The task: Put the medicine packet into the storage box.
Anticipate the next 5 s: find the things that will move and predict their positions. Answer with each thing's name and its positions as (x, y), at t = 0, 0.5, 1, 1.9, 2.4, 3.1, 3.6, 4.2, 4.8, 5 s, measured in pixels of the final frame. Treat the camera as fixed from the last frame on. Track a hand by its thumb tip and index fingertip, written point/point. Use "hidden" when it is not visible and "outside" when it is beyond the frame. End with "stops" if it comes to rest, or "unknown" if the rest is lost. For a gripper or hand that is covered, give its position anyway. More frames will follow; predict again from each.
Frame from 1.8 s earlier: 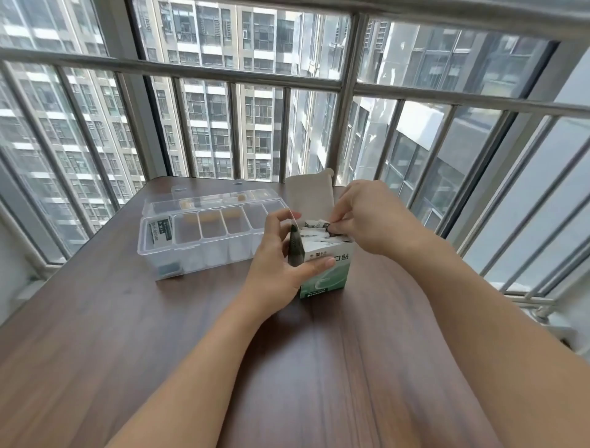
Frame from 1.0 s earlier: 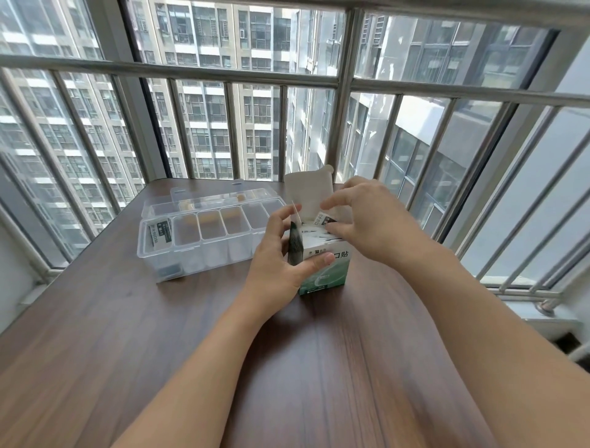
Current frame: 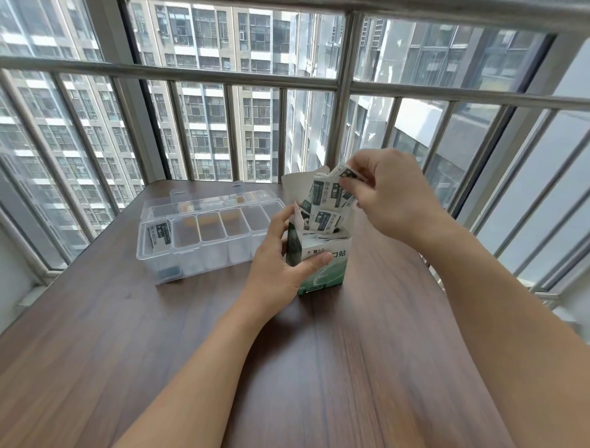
green and white bandage carton: (320, 256) (320, 255) (319, 239) stops
stack of green and white bandage packets: (330, 194) (363, 149) (301, 258) (274, 300) (271, 292) (275, 294) (279, 290) (277, 289) (267, 301) (266, 306)
left hand: (328, 257)/(300, 206) (336, 257)/(299, 199) (291, 218)/(318, 271) (299, 309)/(305, 299) (281, 270)/(299, 280) (304, 294)/(307, 286) (288, 268)/(304, 269) (262, 245)/(311, 269) (289, 283)/(299, 296) (288, 281)/(299, 301)
right hand: (343, 178)/(345, 184) (391, 136)/(388, 144) (328, 241)/(320, 239) (261, 350)/(276, 241) (257, 351)/(268, 245) (262, 340)/(269, 234) (263, 345)/(275, 228) (258, 333)/(275, 235) (263, 299)/(271, 241) (285, 276)/(272, 270)

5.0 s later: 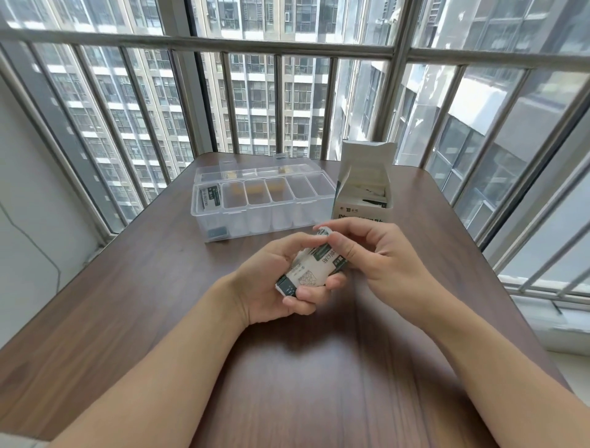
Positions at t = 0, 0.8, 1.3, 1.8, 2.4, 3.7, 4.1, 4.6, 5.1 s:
stack of green and white bandage packets: (311, 265) (316, 268) (294, 261) (198, 181) (196, 163) (200, 187) (201, 187) (205, 192) (208, 199)
left hand: (334, 242)/(344, 262) (329, 276)/(345, 280) (300, 290)/(314, 279) (224, 205)/(230, 187) (193, 161)/(204, 174) (207, 204)/(187, 172) (207, 202)/(183, 165) (202, 202)/(193, 168) (205, 204)/(200, 173)
right hand: (331, 238)/(317, 233) (339, 241)/(329, 239) (319, 238)/(312, 236) (227, 156)/(224, 158) (200, 151)/(202, 153) (199, 175)/(200, 167) (207, 203)/(195, 171) (202, 193)/(196, 176) (205, 191)/(205, 186)

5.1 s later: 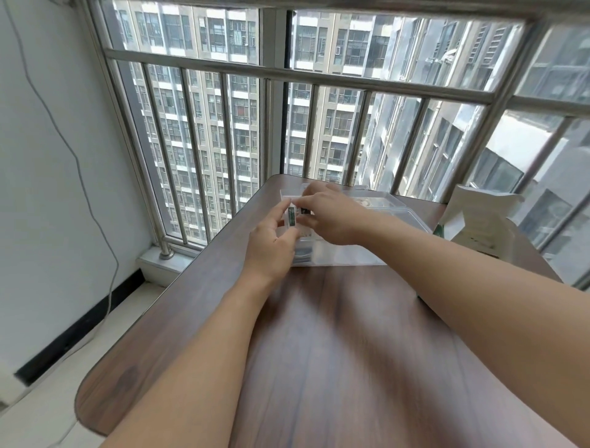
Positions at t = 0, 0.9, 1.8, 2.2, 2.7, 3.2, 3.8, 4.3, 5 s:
stack of green and white bandage packets: (300, 224) (304, 221) (303, 222) (302, 221) (303, 219) (335, 194) (305, 208) (304, 218) (307, 213)
left hand: (298, 229)/(294, 197) (297, 228)/(307, 193) (318, 225)/(291, 184) (305, 234)/(286, 197) (304, 232)/(290, 196) (307, 231)/(301, 197) (295, 221)/(293, 198) (292, 224)/(286, 196) (301, 217)/(293, 194)
right hand: (295, 215)/(292, 210) (313, 210)/(303, 210) (457, 263)/(454, 244) (301, 224)/(307, 211) (295, 222)/(305, 222) (330, 190)/(334, 185) (297, 207)/(302, 205) (292, 224)/(298, 197) (298, 226)/(314, 223)

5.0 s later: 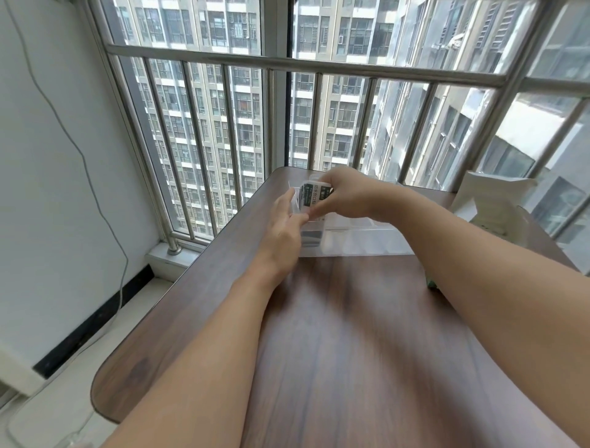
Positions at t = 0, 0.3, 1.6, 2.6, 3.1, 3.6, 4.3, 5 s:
stack of green and white bandage packets: (313, 204) (313, 206) (339, 192) (338, 191) (334, 190) (343, 195) (341, 221) (338, 222)
left hand: (308, 208)/(299, 186) (315, 207)/(316, 192) (312, 220)/(319, 203) (310, 220)/(324, 212) (312, 219)/(324, 218) (314, 220)/(329, 212) (318, 221)/(325, 201) (317, 220)/(325, 197)
right hand: (304, 217)/(320, 214) (306, 217)/(316, 216) (331, 194)/(334, 188) (330, 198)/(328, 184) (328, 199)/(326, 181) (339, 204)/(336, 189) (321, 208)/(333, 215) (335, 206)/(330, 206)

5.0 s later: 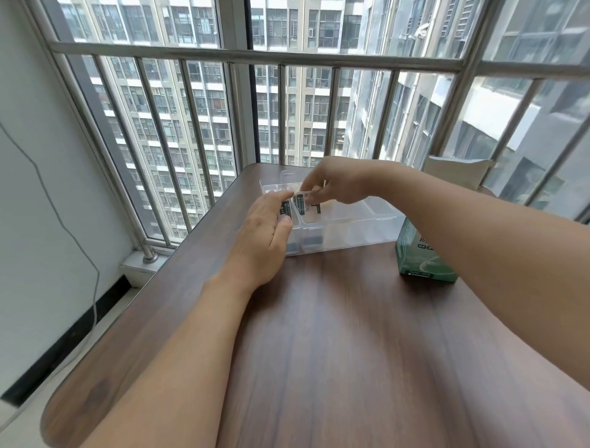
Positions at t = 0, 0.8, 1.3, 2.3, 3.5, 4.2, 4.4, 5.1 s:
green and white bandage carton: (433, 243) (433, 243) (433, 243) (455, 246) (453, 248) (456, 253) (451, 253) (449, 249)
stack of green and white bandage packets: hidden hidden hidden hidden (463, 232) (466, 229) (478, 212) (556, 161)
left hand: (285, 217)/(293, 192) (284, 217)/(294, 198) (289, 211)/(291, 185) (474, 276)/(453, 190) (447, 232)/(452, 198) (452, 229)/(454, 196) (445, 226)/(449, 194) (446, 192)/(428, 188)
right hand: (304, 200)/(300, 201) (300, 208)/(305, 198) (383, 203)/(380, 206) (473, 245)/(467, 221) (479, 239)/(463, 215) (496, 224)/(481, 221) (509, 206)/(488, 197) outside/(587, 150)

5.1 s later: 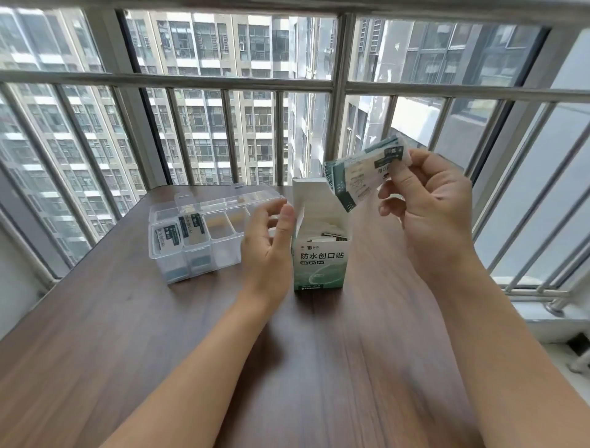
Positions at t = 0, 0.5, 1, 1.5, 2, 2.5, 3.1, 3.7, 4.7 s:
stack of green and white bandage packets: (366, 172) (300, 235) (309, 229) (242, 204) (203, 197) (221, 206) (217, 224) (222, 223) (223, 235)
left hand: (288, 206)/(290, 201) (320, 231)/(331, 239) (323, 248)/(341, 246) (267, 221)/(256, 234) (199, 187)/(212, 206) (190, 223)/(190, 207) (193, 225)/(196, 217) (190, 226)/(197, 231) (192, 225)/(203, 211)
right hand: (392, 160)/(383, 162) (318, 214)/(308, 213) (288, 278)/(299, 168) (247, 192)/(226, 149) (201, 180)/(196, 179) (216, 194)/(211, 195) (218, 235)/(206, 213) (220, 208)/(218, 215) (219, 213)/(215, 212)

